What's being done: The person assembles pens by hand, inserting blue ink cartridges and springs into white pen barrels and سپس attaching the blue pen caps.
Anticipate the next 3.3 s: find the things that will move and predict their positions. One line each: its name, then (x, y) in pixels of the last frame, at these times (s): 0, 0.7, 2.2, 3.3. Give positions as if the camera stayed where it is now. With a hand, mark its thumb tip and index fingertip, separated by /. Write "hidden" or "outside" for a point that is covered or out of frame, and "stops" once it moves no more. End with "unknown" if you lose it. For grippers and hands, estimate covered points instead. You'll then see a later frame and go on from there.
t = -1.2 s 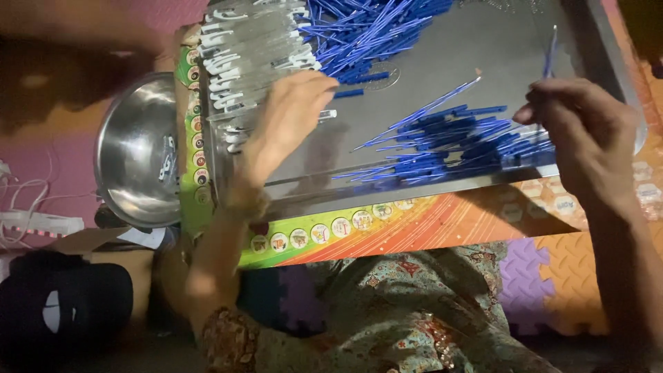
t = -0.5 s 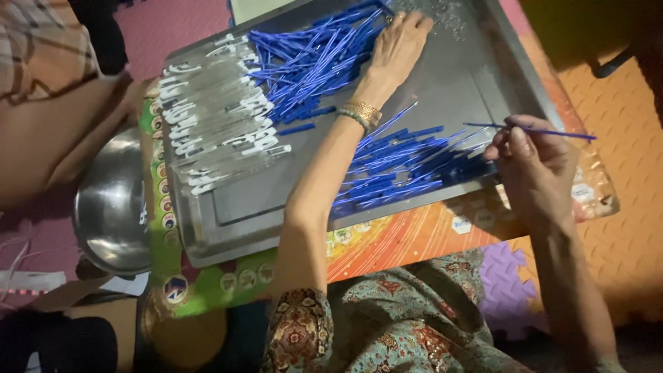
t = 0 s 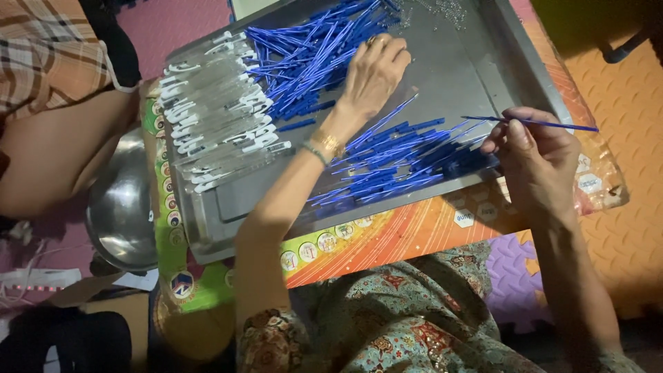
blue ink cartridge: (530, 122) (472, 111) (372, 99) (376, 98)
left hand: (399, 59)/(401, 58) (378, 115)/(374, 106) (343, 120)/(351, 112) (357, 129)/(362, 120)
right hand: (510, 128)/(506, 115) (443, 113)/(444, 112) (356, 113)/(361, 123) (367, 99)/(365, 125)

